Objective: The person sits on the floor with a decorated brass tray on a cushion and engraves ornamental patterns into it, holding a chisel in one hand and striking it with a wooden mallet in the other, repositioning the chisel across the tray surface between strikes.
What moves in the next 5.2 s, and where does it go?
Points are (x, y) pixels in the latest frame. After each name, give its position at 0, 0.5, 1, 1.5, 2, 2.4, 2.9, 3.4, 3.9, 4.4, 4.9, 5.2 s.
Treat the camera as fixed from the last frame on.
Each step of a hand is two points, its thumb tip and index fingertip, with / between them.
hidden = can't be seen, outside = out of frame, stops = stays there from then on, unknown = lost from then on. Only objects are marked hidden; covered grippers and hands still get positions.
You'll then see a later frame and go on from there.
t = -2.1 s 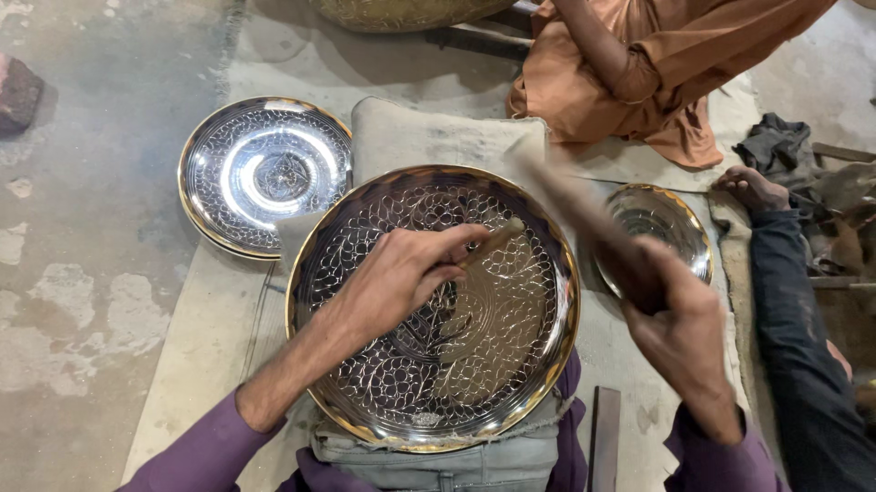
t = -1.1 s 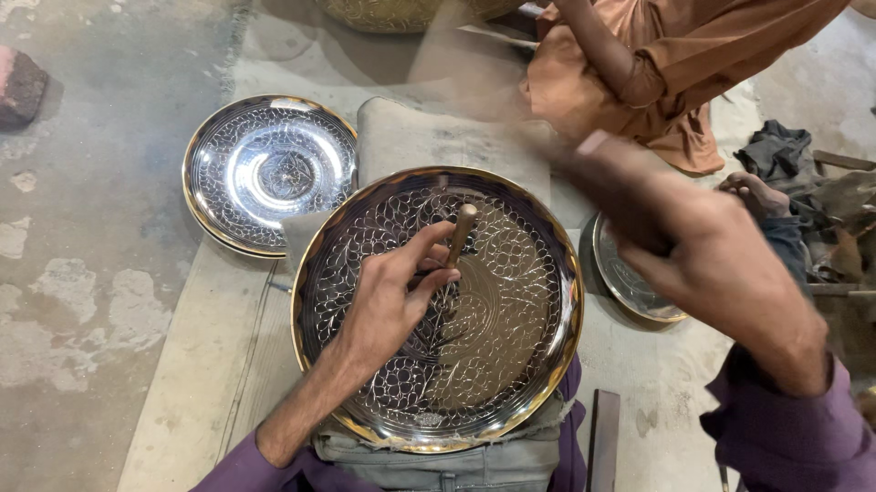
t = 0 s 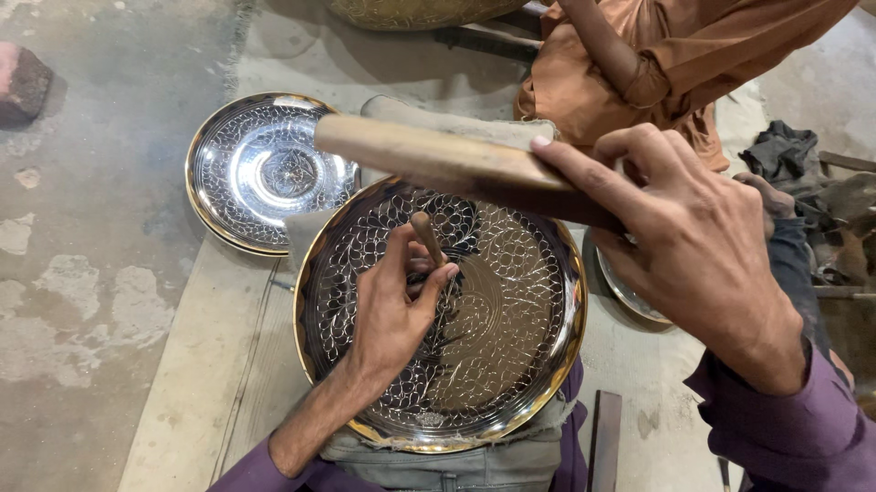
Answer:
small engraving chisel: (431, 245) (431, 244) (439, 236) (454, 234) (463, 236) (479, 241) (489, 250) (494, 257) (465, 221) (450, 226) stops
flat wooden mallet: (472, 168) (453, 162) (476, 160) (514, 147) (541, 168) (551, 218) (617, 246) (585, 262) (673, 243) (589, 184) (515, 141) (497, 175)
left hand: (454, 266)/(434, 238) (451, 261)/(434, 239) (458, 269)/(442, 232) (459, 268)/(452, 222) (463, 271)/(463, 230) (466, 275)/(476, 229) (471, 286)/(492, 236) (471, 282)/(496, 236) (467, 253)/(465, 192) (455, 255)/(447, 205) stops
right hand: (589, 218)/(551, 148) (570, 199)/(530, 133) (586, 199)/(555, 134) (609, 207)/(583, 138) (624, 221)/(605, 162) (633, 260)/(626, 201) (629, 280)/(634, 229) (630, 318)/(631, 283) (623, 326)/(659, 286) (626, 273)/(653, 199) (620, 233)/(616, 133) (613, 217)/(585, 147)

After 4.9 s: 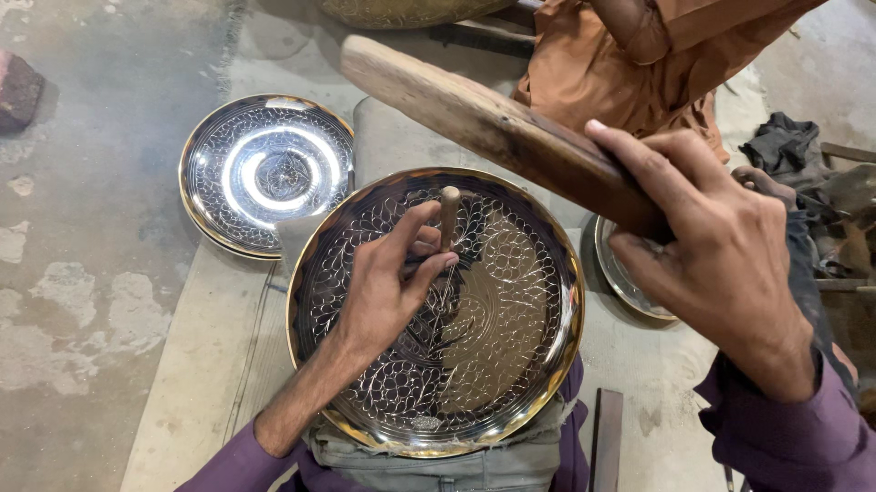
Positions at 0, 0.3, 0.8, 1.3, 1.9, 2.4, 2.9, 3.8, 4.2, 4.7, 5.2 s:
small engraving chisel: (448, 227) (446, 228) (448, 230) (454, 228) (509, 248) (509, 251) (510, 250) (519, 260) (512, 249) stops
flat wooden mallet: (509, 139) (492, 174) (487, 177) (519, 186) (611, 224) (664, 205) (648, 238) (622, 260) (635, 259) (585, 261) (591, 260)
left hand: (452, 257)/(444, 207) (447, 253)/(444, 212) (450, 259)/(443, 214) (455, 256)/(454, 208) (480, 278)/(516, 228) (479, 282)/(518, 230) (478, 283)/(516, 234) (474, 276)/(525, 246) (471, 272)/(514, 236) (465, 271)/(515, 239) (461, 267)/(509, 242)
right hand: (617, 231)/(610, 130) (610, 215)/(580, 144) (603, 215)/(566, 149) (620, 232)/(595, 162) (630, 305)/(657, 260) (620, 314)/(642, 255) (612, 320)/(621, 277) (614, 317)/(651, 280) (618, 314)/(631, 280) (610, 320)/(625, 288) (611, 319)/(624, 288)

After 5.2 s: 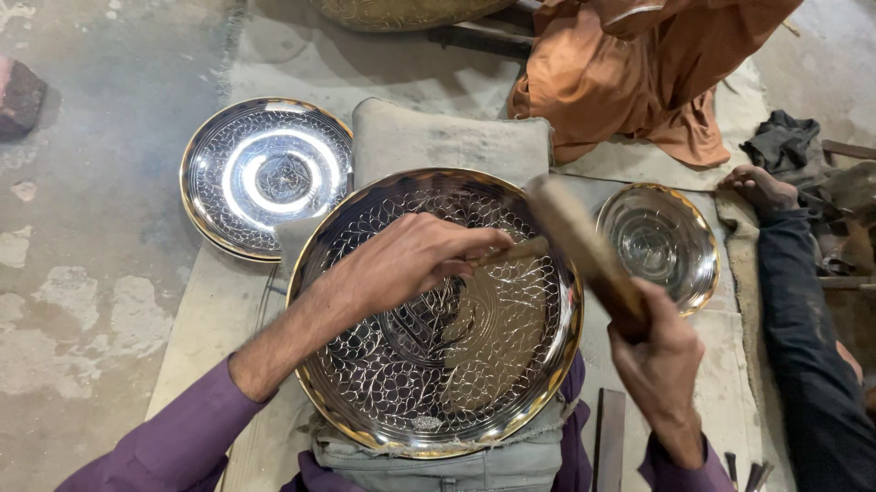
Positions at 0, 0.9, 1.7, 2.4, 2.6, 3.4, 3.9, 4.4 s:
small engraving chisel: (509, 254) (509, 271) (501, 264) (502, 264) (505, 274) (463, 231) (444, 219) (440, 227)
flat wooden mallet: (591, 260) (639, 292) (597, 275) (633, 281) (650, 283) (538, 207) (531, 141) (510, 165)
left hand: (462, 268)/(509, 243) (459, 278)/(507, 257) (454, 273)/(505, 247) (451, 272)/(502, 250) (463, 275)/(509, 252) (447, 264)/(457, 216) (452, 251)/(438, 200) (456, 253)/(438, 212)
right hand: (612, 319)/(625, 287) (599, 326)/(611, 303) (599, 325)/(612, 305) (600, 324)/(613, 295) (597, 336)/(612, 305) (615, 254)/(613, 191) (595, 229)/(594, 146) (611, 203)/(582, 136)

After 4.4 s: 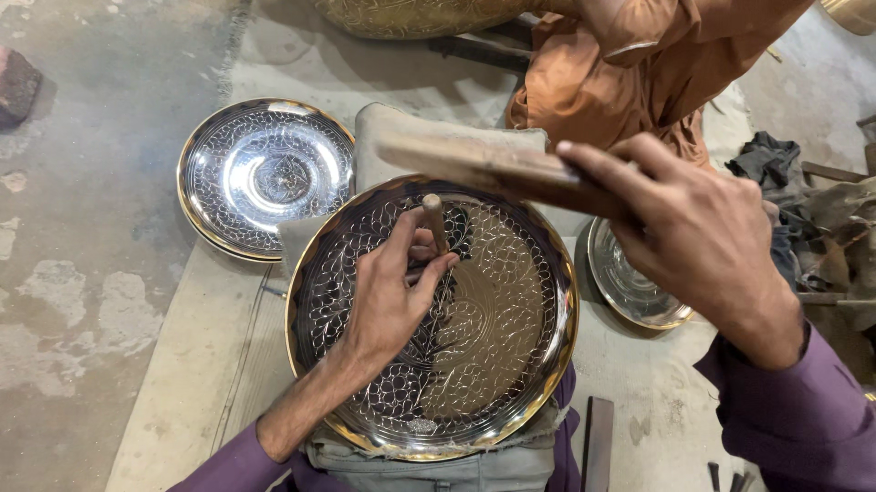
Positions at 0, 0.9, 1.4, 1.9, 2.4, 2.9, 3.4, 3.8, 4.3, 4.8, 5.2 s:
small engraving chisel: (438, 232) (442, 231) (433, 240) (435, 239) (456, 235) (437, 245) (445, 240) (457, 242) (448, 244) (462, 246) (473, 244)
flat wooden mallet: (509, 174) (473, 126) (449, 138) (450, 137) (506, 122) (482, 188) (495, 183) (514, 189) (507, 193) (520, 193) (537, 174)
left hand: (453, 259)/(437, 217) (450, 255)/(442, 215) (450, 258)/(435, 240) (453, 262)/(440, 238) (461, 266)/(460, 230) (455, 264)/(442, 247) (460, 270)/(452, 247) (462, 274)/(461, 242) (462, 276)/(451, 253) (465, 278)/(463, 244) (470, 281)/(474, 237)
right hand: (607, 214)/(580, 148) (609, 190)/(566, 138) (593, 193)/(564, 136) (598, 192)/(561, 141) (630, 209)/(609, 155) (611, 207)/(585, 149) (614, 199)/(588, 155) (618, 219)/(590, 169) (606, 215)/(576, 170) (613, 224)/(584, 180) (620, 249)/(612, 189)

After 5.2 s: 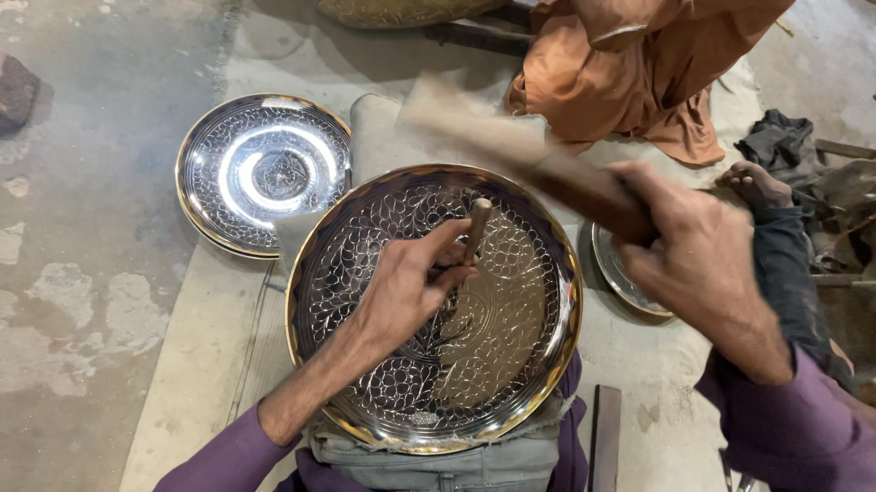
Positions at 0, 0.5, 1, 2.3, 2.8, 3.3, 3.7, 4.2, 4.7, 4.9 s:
small engraving chisel: (474, 235) (495, 256) (477, 238) (416, 227) (249, 311) (290, 256) (272, 271) (273, 267) (526, 183) (571, 214)
flat wooden mallet: (537, 161) (595, 199) (606, 187) (631, 234) (614, 226) (590, 280) (605, 282) (581, 305) (612, 280) (614, 284)
left hand: (472, 272)/(474, 228) (482, 289)/(503, 244) (473, 277)/(480, 217) (423, 257)/(430, 210) (279, 295)/(282, 280) (317, 246)/(319, 236) (304, 260)/(305, 249) (306, 257)/(302, 272) (536, 186)/(507, 177) (568, 206)/(560, 197)
right hand: (624, 236)/(614, 175) (620, 273)/(629, 232) (629, 263)/(651, 197) (624, 300)/(646, 262) (583, 292)/(602, 269) (567, 341)/(586, 305) (573, 339)/(592, 310) (572, 363)/(590, 321) (578, 336)/(602, 307) (575, 341)/(597, 312)

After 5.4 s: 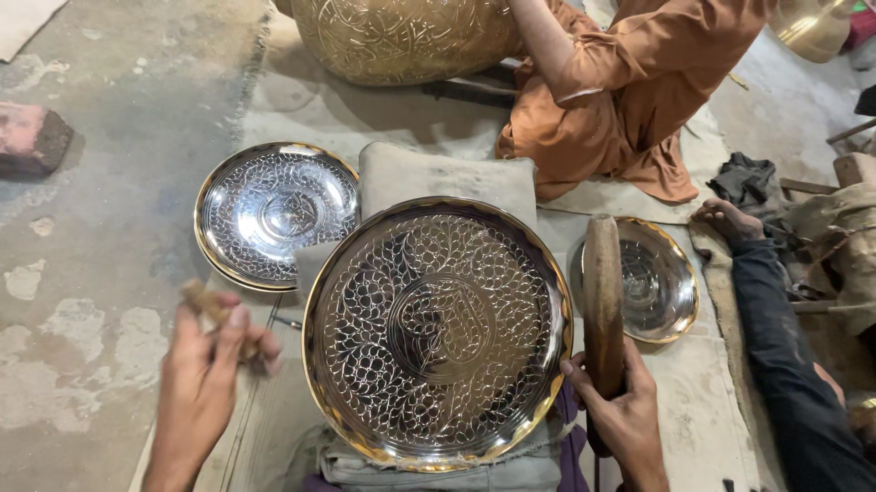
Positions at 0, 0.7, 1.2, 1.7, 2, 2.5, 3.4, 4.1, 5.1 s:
large engraved brass tray: (437, 332) (442, 329) (442, 329) (442, 329) (443, 330) (689, 327) (579, 401) (626, 416) (439, 321)
small engraving chisel: (226, 323) (378, 267) (406, 263) (330, 271) (290, 308) (532, 361) (378, 443) (360, 447) (280, 343)
flat wooden mallet: (604, 314) (598, 313) (563, 283) (575, 248) (600, 280) (800, 369) (832, 381) (872, 400) (629, 334)
left hand: (242, 311)/(239, 295) (396, 301)/(369, 244) (412, 297)/(402, 244) (366, 280)/(350, 242) (315, 297)/(321, 312) (515, 350)/(562, 307) (401, 386)/(417, 348) (409, 394)/(411, 325) (311, 336)/(305, 334)
right hand: (567, 365)/(586, 339) (575, 371)/(595, 336) (591, 346)/(598, 279) (603, 317)/(605, 263) (569, 346)/(579, 319) (794, 343)/(835, 340) (725, 310)/(786, 305) (747, 350)/(852, 350) (579, 391)/(581, 378)

